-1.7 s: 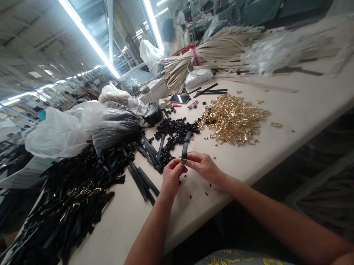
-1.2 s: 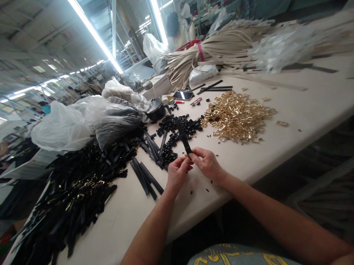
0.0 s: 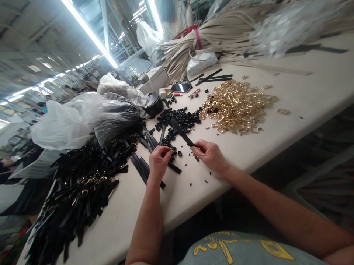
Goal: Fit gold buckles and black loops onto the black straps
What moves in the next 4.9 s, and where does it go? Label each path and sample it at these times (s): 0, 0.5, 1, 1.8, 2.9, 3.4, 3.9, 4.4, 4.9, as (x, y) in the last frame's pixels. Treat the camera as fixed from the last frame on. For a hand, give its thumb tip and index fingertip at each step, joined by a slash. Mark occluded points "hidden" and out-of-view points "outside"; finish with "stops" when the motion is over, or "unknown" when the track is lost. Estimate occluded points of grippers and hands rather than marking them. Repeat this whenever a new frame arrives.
black strap: (184, 135) (184, 136) (183, 137) (182, 137) (181, 138) (181, 139) (180, 142) stops
small black loop: hidden hidden hidden (175, 152) (175, 156) (181, 151) (184, 151) (186, 151) (187, 152)
left hand: (171, 150)/(170, 151) (174, 151)/(176, 150) (173, 153)/(178, 149) (175, 153)/(176, 149) (175, 153)/(173, 150) (181, 150)/(179, 148) (183, 151)/(181, 149) (183, 152)/(181, 148) (186, 155)/(185, 151)
right hand: (192, 148)/(194, 152) (191, 148)/(192, 152) (190, 150)/(191, 153) (190, 150)/(191, 153) (189, 151)/(190, 155) (189, 151)/(188, 154) (188, 154)/(187, 157) (188, 154)/(188, 158) (190, 156)/(187, 158)

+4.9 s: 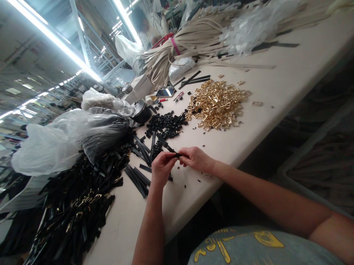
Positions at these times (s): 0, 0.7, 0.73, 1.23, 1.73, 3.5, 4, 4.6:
left hand: (176, 158)/(175, 155) (174, 155)/(173, 155) (172, 154)/(172, 155) (178, 159)/(176, 156) (170, 155)/(169, 150) (101, 175)/(106, 180) (113, 171)/(114, 169) (146, 156)/(141, 152)
right hand: (181, 158)/(178, 161) (180, 155)/(179, 157) (180, 155)/(179, 157) (181, 158)/(180, 161) (182, 158)/(182, 161) (177, 155)/(175, 149) (177, 155)/(175, 152) (178, 156)/(174, 154)

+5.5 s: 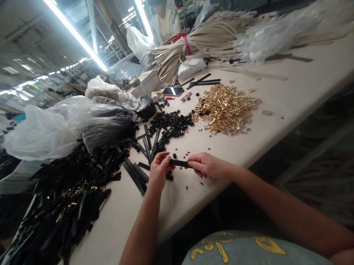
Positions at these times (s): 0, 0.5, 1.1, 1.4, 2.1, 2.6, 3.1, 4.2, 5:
black strap: (179, 163) (184, 161) (183, 162) (187, 162) (186, 164) (186, 162) (193, 152) (191, 156) (190, 156)
left hand: (169, 156)/(167, 154) (173, 157)/(168, 151) (179, 163)/(178, 158) (181, 163)/(183, 163) (185, 168)/(185, 164) (183, 164)/(183, 163) (167, 166)/(175, 174) (159, 233)/(183, 231) (158, 168)/(157, 170)
right hand: (188, 165)/(189, 170) (182, 165)/(181, 162) (185, 163)/(185, 164) (187, 164)/(189, 166) (189, 165)/(189, 166) (187, 164)/(188, 166) (196, 154)/(198, 156) (188, 157)/(189, 159) (188, 157)/(188, 158)

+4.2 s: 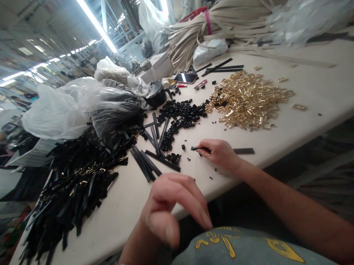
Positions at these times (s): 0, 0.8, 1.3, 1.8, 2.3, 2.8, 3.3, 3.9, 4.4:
black strap: (202, 149) (201, 148) (201, 149) (199, 148) (197, 152) (194, 153) (195, 152) (200, 143) (197, 146)
small black loop: hidden hidden (171, 154) (188, 148) (192, 150) hidden hidden hidden hidden
left hand: (174, 228)/(196, 226) (166, 158)/(164, 159) (170, 155)/(168, 157) (191, 148)/(185, 151) (194, 151)/(188, 149) (201, 154)/(194, 153) (186, 148)/(183, 147) (166, 143)/(165, 142) (193, 124)/(193, 123)
right hand: (198, 149)/(200, 151) (199, 149)/(198, 150) (198, 149)/(197, 150) (197, 148)/(197, 149) (195, 151)/(196, 153) (195, 151)/(191, 138) (195, 151)/(199, 153) (200, 143)/(204, 146) (197, 147)/(201, 147)

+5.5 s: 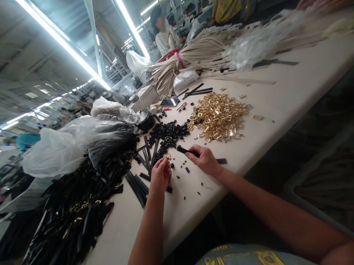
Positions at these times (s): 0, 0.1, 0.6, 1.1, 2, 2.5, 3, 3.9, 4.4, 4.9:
black strap: (188, 152) (186, 155) (186, 156) (186, 159) (187, 167) (186, 172) (186, 171) (182, 167) stops
gold buckle: (168, 158) (176, 159) (182, 162) (173, 158) (175, 166) (175, 172) (178, 170) (180, 166) (183, 167) (184, 166)
left hand: (168, 159)/(167, 159) (174, 160)/(173, 160) (183, 164)/(183, 166) (174, 159)/(174, 160) (178, 170)/(177, 167) (180, 178)/(178, 171) (179, 176)/(177, 165) (180, 166)/(178, 161) (184, 167)/(178, 167) (183, 169)/(181, 166)
right hand: (186, 154)/(188, 156) (184, 156)/(186, 156) (184, 159)/(183, 161) (184, 160)/(184, 163) (185, 171)/(184, 175) (185, 176)/(185, 179) (183, 175)/(182, 177) (182, 171)/(186, 176) (182, 173)/(186, 178) (184, 170)/(196, 174)

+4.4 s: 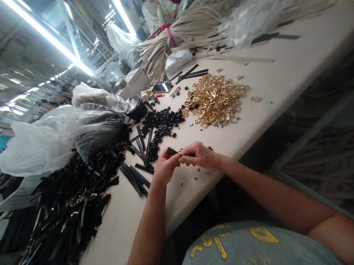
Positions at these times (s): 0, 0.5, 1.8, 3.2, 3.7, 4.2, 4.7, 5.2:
black strap: (179, 154) (180, 154) (177, 153) (185, 154) (182, 154) (176, 143) (176, 125) (180, 123)
gold buckle: (180, 154) (181, 153) (178, 153) (180, 153) (181, 154) (177, 148) (181, 144) hidden
left hand: (180, 154)/(174, 154) (179, 156)/(177, 153) (176, 153)/(173, 152) (180, 157)/(179, 150) (180, 157)/(180, 157) (177, 151)/(177, 150) (177, 150)/(176, 147) (174, 134)/(172, 135)
right hand: (179, 161)/(183, 165) (181, 158)/(193, 160) (183, 154)/(183, 157) (182, 154)/(185, 157) (181, 146)/(184, 150) (177, 153)/(176, 150) (181, 144)/(182, 145) (186, 138)/(188, 140)

